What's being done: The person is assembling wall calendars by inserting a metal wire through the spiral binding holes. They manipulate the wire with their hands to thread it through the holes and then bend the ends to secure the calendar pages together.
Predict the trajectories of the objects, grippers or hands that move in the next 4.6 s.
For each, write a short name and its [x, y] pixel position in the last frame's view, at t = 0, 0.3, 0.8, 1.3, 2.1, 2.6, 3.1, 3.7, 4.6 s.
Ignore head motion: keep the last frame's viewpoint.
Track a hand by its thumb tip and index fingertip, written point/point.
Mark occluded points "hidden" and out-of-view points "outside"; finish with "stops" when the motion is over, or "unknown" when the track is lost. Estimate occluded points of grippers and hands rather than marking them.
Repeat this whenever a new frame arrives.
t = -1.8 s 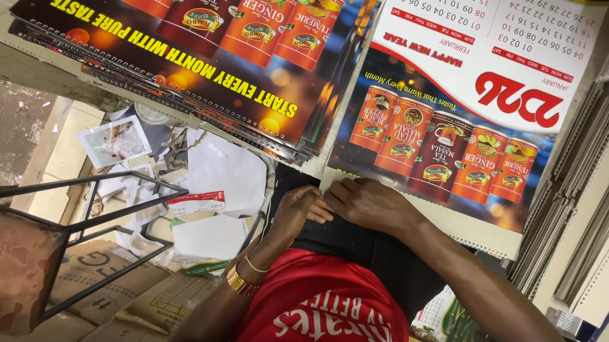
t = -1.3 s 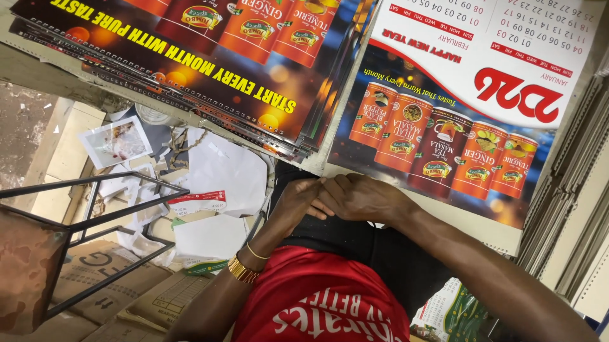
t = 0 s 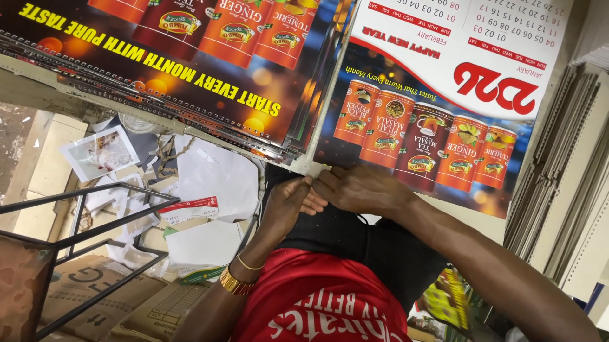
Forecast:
white spiral binding wire: hidden hidden hidden [456, 226] [326, 194] [378, 214] [401, 238] [348, 221] [458, 233]
perforated cardboard strip: [414, 202] [413, 201] [415, 201] [414, 202] [414, 205] [408, 210] [421, 206] [415, 207] [436, 178]
left hand: [310, 180]/[323, 193] [312, 186]/[323, 187] [317, 181]/[328, 194] [316, 181]/[326, 198] [327, 177]/[331, 191] [330, 183]/[328, 195] [336, 171]/[312, 168] [325, 195]/[348, 168] [361, 171]/[383, 154]
right hand: [325, 186]/[330, 188] [324, 187]/[329, 192] [336, 184]/[333, 189] [330, 184]/[331, 181] [328, 198]/[331, 188] [323, 213]/[313, 206] [502, 321]/[494, 337] [336, 224]/[335, 235] [590, 290]/[580, 285]

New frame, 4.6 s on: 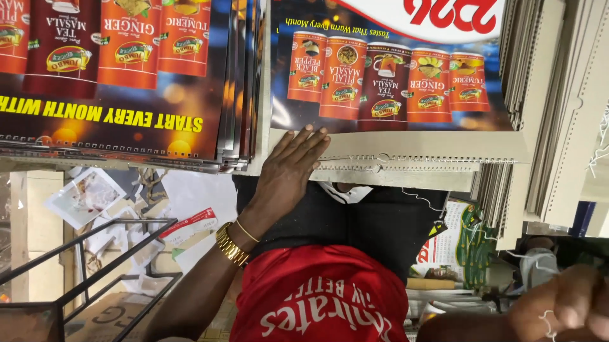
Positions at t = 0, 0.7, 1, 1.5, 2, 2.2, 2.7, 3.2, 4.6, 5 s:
white spiral binding wire: [421, 199] [370, 188] [456, 223] [375, 204] [371, 233] [423, 248] [380, 224] hidden [378, 226] [379, 236]
white wire hanger hook: hidden hidden hidden [377, 168] [377, 168] [372, 166] [397, 199] [416, 226] [387, 201] [399, 215]
perforated cardboard strip: [392, 146] [374, 154] [378, 154] [375, 156] [374, 154] [372, 154] [378, 157] stops
left hand: [313, 160]/[329, 138] [347, 166]/[361, 146] [354, 165]/[362, 146] [360, 169]/[373, 154] [361, 167]/[363, 166] [355, 162]/[357, 164] [381, 203]/[385, 202] [394, 220]/[396, 216] [373, 193]/[375, 193] [386, 204]/[388, 203]
right hand: [554, 228]/[545, 224] [367, 191]/[357, 200] [493, 226]/[461, 233] [357, 199]/[366, 211] [366, 231]/[377, 254] [404, 235]/[394, 244] [400, 184]/[386, 198] [358, 205]/[337, 209] [381, 212]/[396, 205] [407, 219]/[403, 207]

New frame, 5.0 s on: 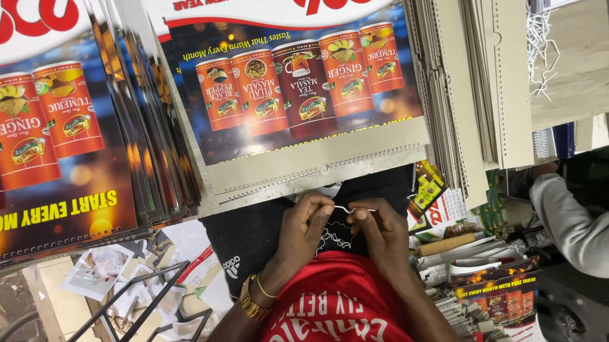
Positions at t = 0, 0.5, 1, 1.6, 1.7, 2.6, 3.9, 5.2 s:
white spiral binding wire: [333, 237] [349, 239] [349, 227] [323, 224] [319, 228] [302, 221] hidden [311, 230]
left hand: [330, 203]/[334, 201] [355, 253]/[347, 230] [349, 232]/[331, 238] [323, 215]/[313, 223] [316, 220]/[315, 223] [293, 237]/[298, 207] [311, 221]/[308, 191] [309, 213]/[314, 212]
right hand: [357, 211]/[352, 199] outside [519, 115]/[503, 103] [326, 240]/[322, 202] [313, 229]/[315, 208] [317, 212]/[314, 202] [314, 211]/[324, 211] [312, 221]/[301, 201]

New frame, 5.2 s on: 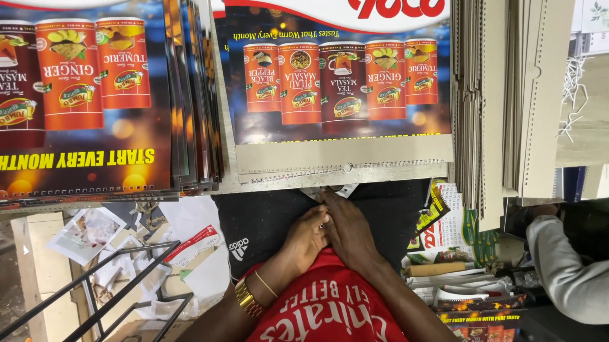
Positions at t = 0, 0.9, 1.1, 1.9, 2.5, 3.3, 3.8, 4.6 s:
white spiral binding wire: [324, 225] hidden hidden hidden hidden hidden [366, 167] [405, 212]
perforated cardboard strip: [344, 153] [345, 152] [344, 150] [327, 160] [328, 161] [330, 161] [338, 166] [343, 161]
2026 wall calendar: [340, 41] [340, 41] [336, 35] [328, 46] [327, 48] [327, 46] [329, 50] [340, 35]
left hand: [321, 209]/[326, 209] [347, 214]/[357, 203] [350, 170]/[356, 153] [348, 171]/[336, 173] [348, 171]/[333, 178] [339, 169]/[340, 158] [338, 170]/[344, 159] [347, 168]/[364, 150]
right hand: [328, 216]/[319, 195] [367, 164]/[371, 161] [368, 163]/[374, 157] [355, 167]/[347, 170] [361, 165]/[345, 171] [355, 162]/[354, 160] [354, 174]/[356, 155] [487, 204]/[464, 204]

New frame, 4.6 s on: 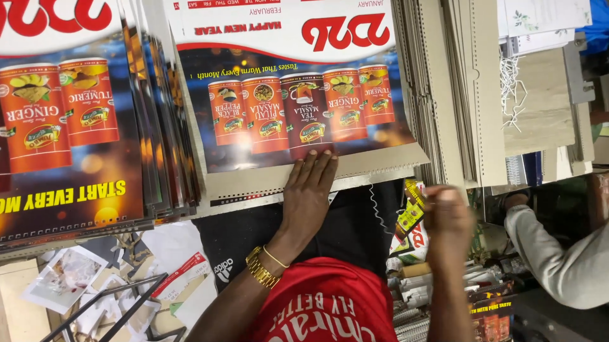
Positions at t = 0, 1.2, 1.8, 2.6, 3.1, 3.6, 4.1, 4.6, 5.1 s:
white spiral binding wire: [381, 214] [552, 214] [399, 204] [415, 211] [428, 216] [314, 257] [336, 225] [328, 234] [321, 242]
perforated cardboard strip: [317, 172] [315, 168] [306, 168] [305, 165] [307, 172] stops
left hand: [323, 178]/[335, 160] [339, 175]/[358, 150] [340, 174]/[357, 153] [365, 173]/[377, 150] [372, 220]/[402, 220] [299, 228]/[303, 201] [329, 204]/[342, 197] [337, 215]/[337, 214] [336, 224]/[329, 216]
right hand: [451, 197]/[431, 200] [522, 199]/[569, 189] [383, 208]/[401, 208] unknown

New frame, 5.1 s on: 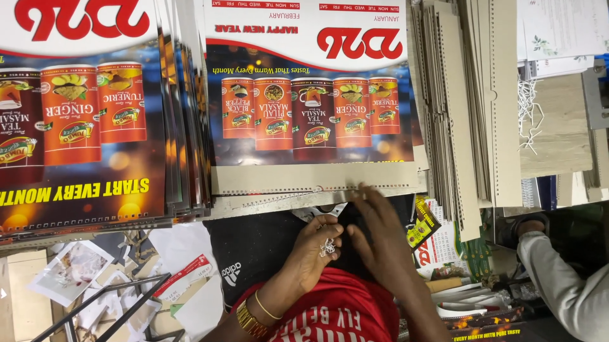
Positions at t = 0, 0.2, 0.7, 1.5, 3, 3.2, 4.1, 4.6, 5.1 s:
white spiral binding wire: [327, 248] [331, 254] [319, 278] [313, 229] hidden hidden hidden hidden hidden
perforated cardboard strip: [317, 178] [317, 176] [302, 161] [470, 108] hidden hidden hidden hidden hidden
left hand: [344, 231]/[336, 223] [347, 238]/[347, 234] [347, 244]/[355, 253] [306, 213]/[310, 211] [334, 182]/[344, 167] [336, 195]/[349, 178] [428, 116]/[385, 81] [422, 118]/[385, 79] [406, 116]/[383, 84]
right hand: [350, 228]/[352, 196] [359, 198]/[365, 158] [363, 204]/[366, 168] [453, 191]/[483, 162] [457, 185]/[456, 173] [445, 178]/[423, 187] [406, 193]/[408, 197] [407, 194]/[410, 200] [418, 182]/[431, 166]

